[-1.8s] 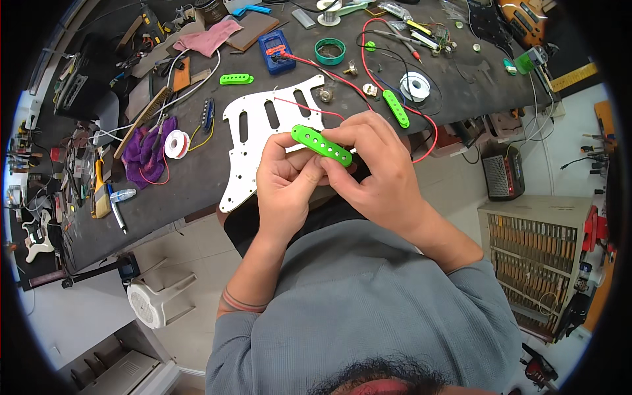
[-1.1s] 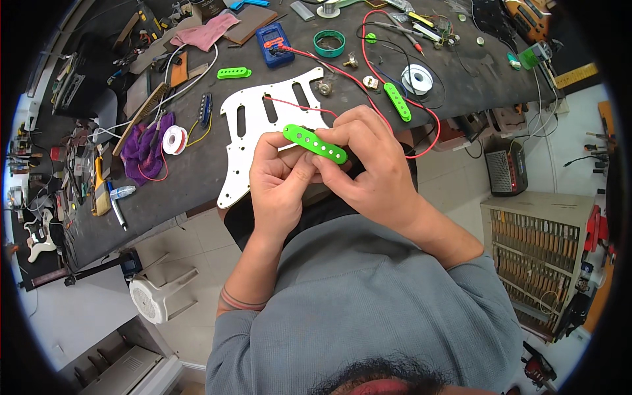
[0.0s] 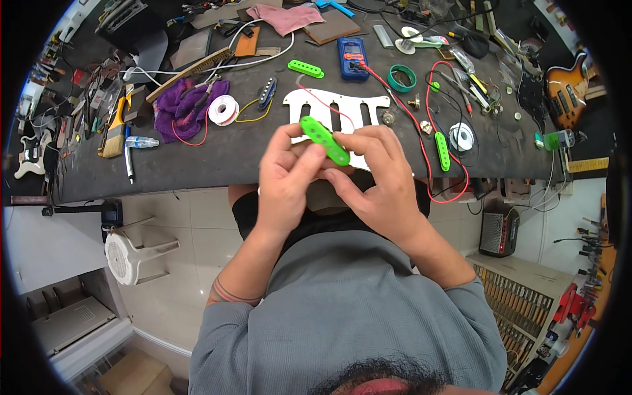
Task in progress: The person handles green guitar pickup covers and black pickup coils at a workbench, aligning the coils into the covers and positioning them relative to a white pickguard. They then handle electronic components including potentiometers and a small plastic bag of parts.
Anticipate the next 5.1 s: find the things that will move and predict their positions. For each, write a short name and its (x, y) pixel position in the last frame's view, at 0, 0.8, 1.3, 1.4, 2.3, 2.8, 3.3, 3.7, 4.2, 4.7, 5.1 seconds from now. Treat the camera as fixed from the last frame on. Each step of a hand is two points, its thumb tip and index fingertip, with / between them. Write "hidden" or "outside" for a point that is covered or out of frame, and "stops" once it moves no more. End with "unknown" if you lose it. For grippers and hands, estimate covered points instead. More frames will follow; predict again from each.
green pickup cover: (325, 140) (245, 116) (257, 88) (286, 72) (258, 116) (264, 127) (265, 133) (260, 135) stops
black pickup coil with red wire: (329, 131) (274, 121) (246, 117) (240, 115) hidden hidden hidden hidden hidden hidden hidden
left hand: (314, 144)/(316, 125) (237, 121)/(240, 108) (239, 119)/(242, 109) (233, 118)/(237, 110) (251, 122)/(250, 108) (261, 135)/(254, 118) (261, 140)/(253, 123) (257, 143)/(250, 124) (260, 146)/(252, 124) (260, 148)/(250, 125) (255, 136)/(251, 121)
right hand: (340, 166)/(347, 136) (259, 127)/(260, 108) (268, 107)/(275, 92) (289, 87)/(297, 74) (266, 122)/(264, 103) (271, 138)/(273, 122) (273, 144)/(265, 122) (268, 148)/(269, 128) (270, 150)/(269, 129) (268, 152)/(267, 132) (269, 146)/(260, 123)

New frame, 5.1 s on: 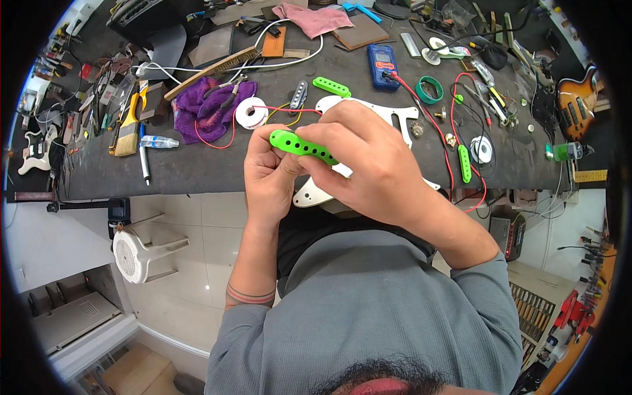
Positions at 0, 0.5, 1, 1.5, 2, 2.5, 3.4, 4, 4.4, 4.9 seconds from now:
green pickup cover: (302, 147) (327, 58) stops
green pickup cover: (332, 87) (332, 87) (327, 81) (291, 143) (305, 146) (301, 159) (239, 170) (250, 184) (242, 177) (215, 170)
black pickup coil with red wire: hidden (270, 139) (274, 135) (282, 140) (291, 146) (301, 151) (249, 166) (261, 181) (251, 171) (215, 159)
white guitar pickguard: (385, 123) (385, 123) (385, 123) (385, 123) (385, 123) (385, 123) (385, 123) (359, 156) (371, 143) (348, 154)
left hand: (294, 145)/(288, 129) (259, 140)/(263, 132) (267, 135)/(268, 127) (287, 146)/(283, 132) (295, 148)/(291, 140) (296, 159)/(289, 141) (240, 170)/(233, 145) (249, 185)/(247, 161) (241, 179)/(242, 154) (214, 172)/(207, 150)
right hand: (312, 158)/(308, 135) (325, 59)/(334, 51) (333, 91)/(337, 79) (307, 153)/(304, 135) (319, 158)/(318, 139) (327, 186)/(324, 158) (346, 126)/(322, 127) (341, 123)/(336, 126) (386, 66)/(372, 70) (413, 146)/(412, 146)

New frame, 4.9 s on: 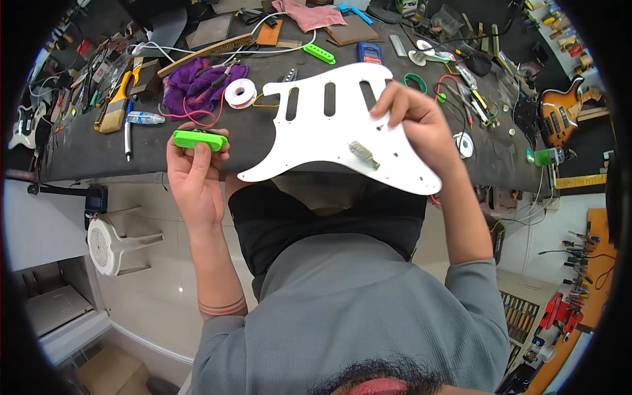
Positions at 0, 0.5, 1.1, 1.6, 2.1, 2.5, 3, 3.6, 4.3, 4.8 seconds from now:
green pickup cover: (199, 139) (313, 115) (325, 127) (324, 124) (324, 121) (324, 123) (320, 123) (322, 123) (314, 107) (345, 121)
black pickup coil with red wire: (201, 130) (312, 107) (321, 119) (321, 116) (321, 114) (321, 115) (317, 114) (320, 113) (308, 100) (339, 114)
white guitar pickguard: (334, 128) (343, 138) (356, 134) (355, 135) (350, 135) (348, 138) stops
left hand: (199, 142)/(194, 122) (315, 122)/(313, 102) (309, 135)/(323, 116) (316, 141)/(319, 125) (315, 137)/(317, 129) (314, 138)/(316, 134) (314, 117)/(314, 93) (322, 130)/(318, 100) (300, 108)/(302, 106) (315, 124)/(323, 120)
right hand: (397, 129)/(396, 127) (377, 150)/(370, 148) (372, 149)/(364, 147) (371, 150)/(364, 144) (366, 156)/(351, 144) (365, 160)/(348, 147) (364, 157)/(350, 143) (367, 157)/(355, 143) (366, 156)/(355, 141) (345, 149)/(365, 106)

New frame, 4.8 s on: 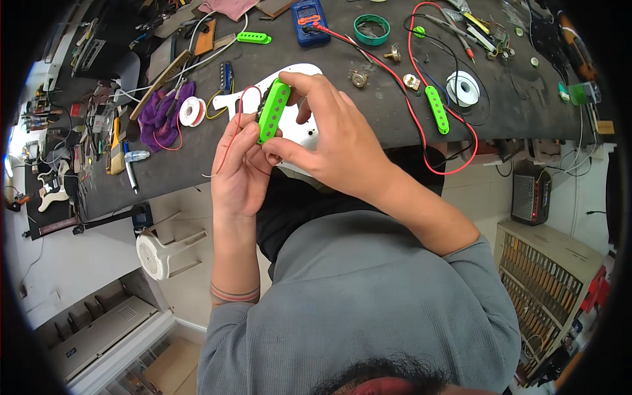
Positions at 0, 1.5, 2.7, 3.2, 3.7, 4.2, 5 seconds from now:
green pickup cover: (273, 111) (260, 133) (242, 125) (260, 120) (273, 109) stops
black pickup coil with red wire: (262, 107) (246, 133) (227, 125) (248, 119) (267, 110) stops
white guitar pickguard: (294, 126) (294, 126) (282, 135) (282, 138) (287, 138) (291, 141) (292, 141)
left hand: (244, 126)/(255, 117) (249, 148)/(248, 137) (228, 141)/(234, 137) (257, 136)/(256, 130) (272, 126)/(264, 122) stops
right hand: (276, 145)/(284, 87) (262, 124)/(253, 111) (293, 82)/(288, 64) (270, 83)/(277, 74) (272, 83)/(279, 82) stops

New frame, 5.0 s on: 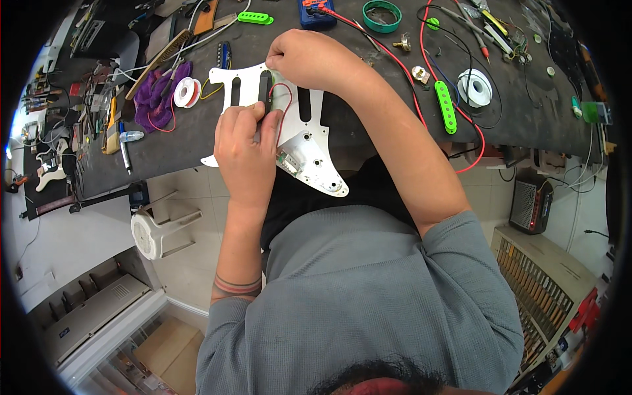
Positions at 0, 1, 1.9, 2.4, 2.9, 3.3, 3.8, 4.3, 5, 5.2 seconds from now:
green pickup cover: (256, 18) (256, 18) (256, 18) (256, 18) (263, 12) (199, 74) (218, 81) (210, 112) (210, 121) (211, 117)
black pickup coil with red wire: (265, 94) (256, 97) (223, 113) stops
blue pickup coil with yellow wire: (224, 55) (224, 55) (233, 44) (178, 43) (176, 72) (177, 84) (197, 103) (222, 108) (227, 112) (221, 109)
white guitar pickguard: (287, 127) (278, 126) (244, 132) (238, 134) (236, 150) stops
left hand: (272, 113)/(261, 111) (269, 124)/(263, 117) (224, 27)/(219, 22) (151, 53)/(155, 45) (147, 91)/(155, 83) (155, 112)/(156, 102) (179, 138)/(170, 128) (218, 150)/(184, 133) (223, 154)/(182, 135) (212, 153)/(190, 130)
right hand: (273, 63)/(274, 65) (276, 61)/(278, 61) (294, 50)/(281, 53) (295, 52)/(282, 54) (268, 15)/(273, 4) (214, 69)/(204, 71) (230, 87)/(223, 79) (214, 117)/(223, 103) (211, 134)/(218, 85) (208, 134)/(215, 75)

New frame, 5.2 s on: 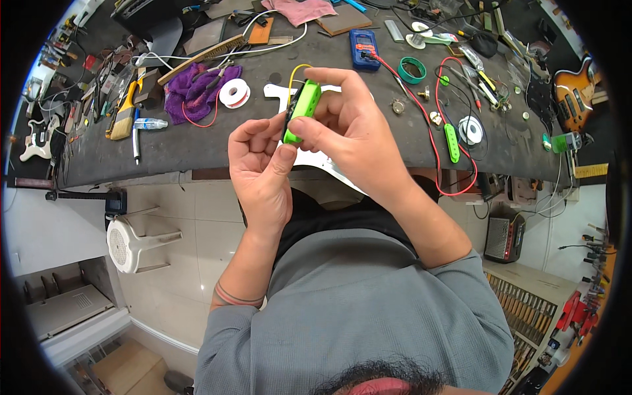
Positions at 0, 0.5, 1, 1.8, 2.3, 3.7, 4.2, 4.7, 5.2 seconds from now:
green pickup cover: (303, 111) (301, 112) (305, 120) (308, 124) (311, 134) (313, 128) (314, 127) (317, 146) (317, 157)
blue pickup coil with yellow wire: (291, 112) (292, 107) (294, 118) (302, 116) (306, 124) (311, 117) (311, 117) (312, 137) (309, 154)
left hand: (287, 144)/(263, 120) (277, 138)/(264, 116) (286, 137)/(266, 114) (272, 130)/(264, 110) (275, 132)/(271, 115) (276, 131)/(291, 126) (272, 131)/(290, 129) (281, 138)/(300, 137) (286, 156)/(313, 130)
right hand: (297, 124)/(306, 79) (303, 123)/(306, 71) (315, 115)/(315, 81) (343, 108)/(343, 101) (360, 100)/(350, 106) (348, 114)/(353, 126) (352, 110)/(353, 128) (347, 121)/(344, 120) (333, 127)/(316, 114)

